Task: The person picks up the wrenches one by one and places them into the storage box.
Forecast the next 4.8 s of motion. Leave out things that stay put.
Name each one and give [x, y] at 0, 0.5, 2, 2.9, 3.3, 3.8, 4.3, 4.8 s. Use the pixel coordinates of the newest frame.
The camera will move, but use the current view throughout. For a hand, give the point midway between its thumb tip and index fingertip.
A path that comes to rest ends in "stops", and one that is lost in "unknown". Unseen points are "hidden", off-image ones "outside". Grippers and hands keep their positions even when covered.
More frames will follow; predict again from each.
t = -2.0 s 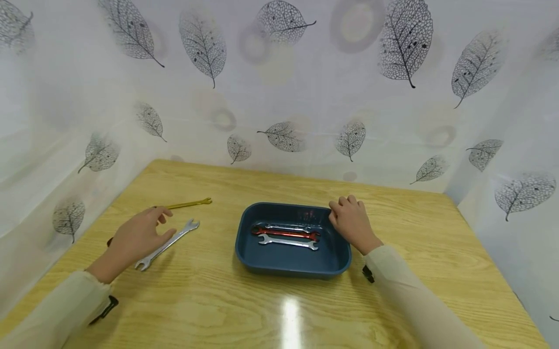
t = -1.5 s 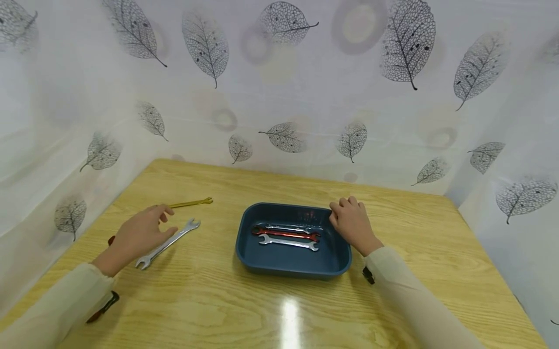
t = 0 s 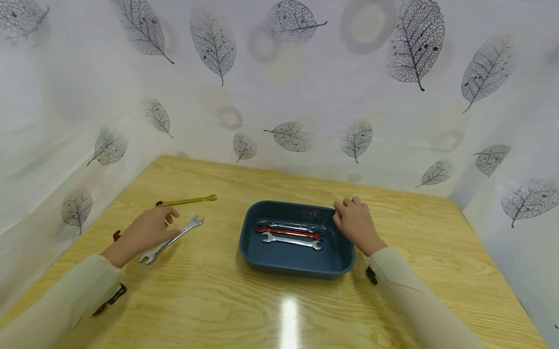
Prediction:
left hand: [179, 226] [180, 231] [175, 243] stops

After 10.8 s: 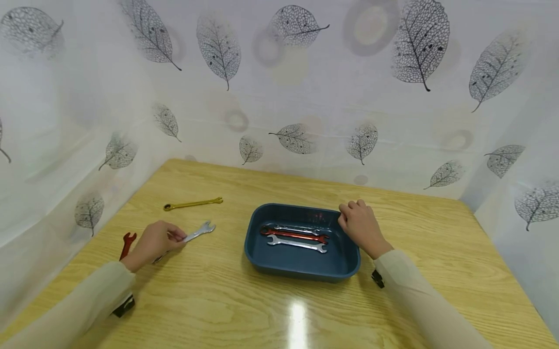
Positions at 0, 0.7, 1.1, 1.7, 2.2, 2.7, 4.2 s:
large silver open-end wrench: [183, 242] [181, 240] [182, 239] [182, 234] [186, 224] [195, 215] [244, 207]
left hand: [184, 244] [183, 243] [185, 240] [185, 235] [188, 226] [197, 218] [247, 209]

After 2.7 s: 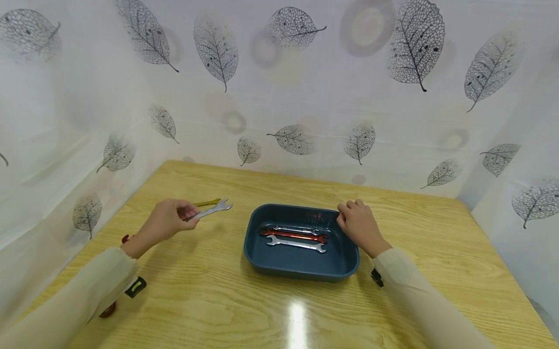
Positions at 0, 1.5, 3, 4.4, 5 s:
large silver open-end wrench: [194, 217] [243, 208] [307, 219] [312, 242] [312, 242]
left hand: [196, 220] [246, 210] [308, 223] [314, 245] [316, 247]

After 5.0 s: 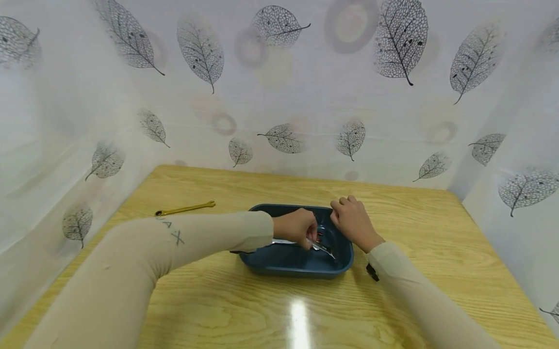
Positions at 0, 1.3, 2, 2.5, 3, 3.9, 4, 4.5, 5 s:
large silver open-end wrench: [306, 240] [303, 249] stops
left hand: [311, 245] [304, 252] [303, 254] [304, 254] [304, 251] [314, 227] [311, 222] [289, 193] [251, 166]

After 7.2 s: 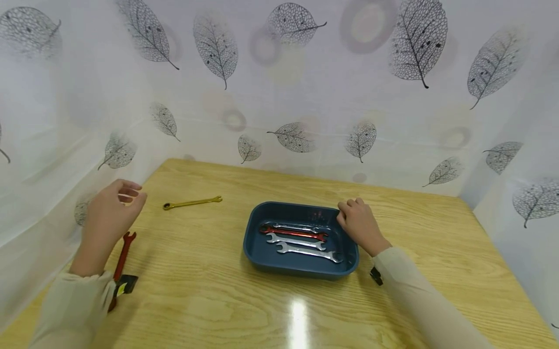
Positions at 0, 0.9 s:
left hand: [143, 192] [138, 215]

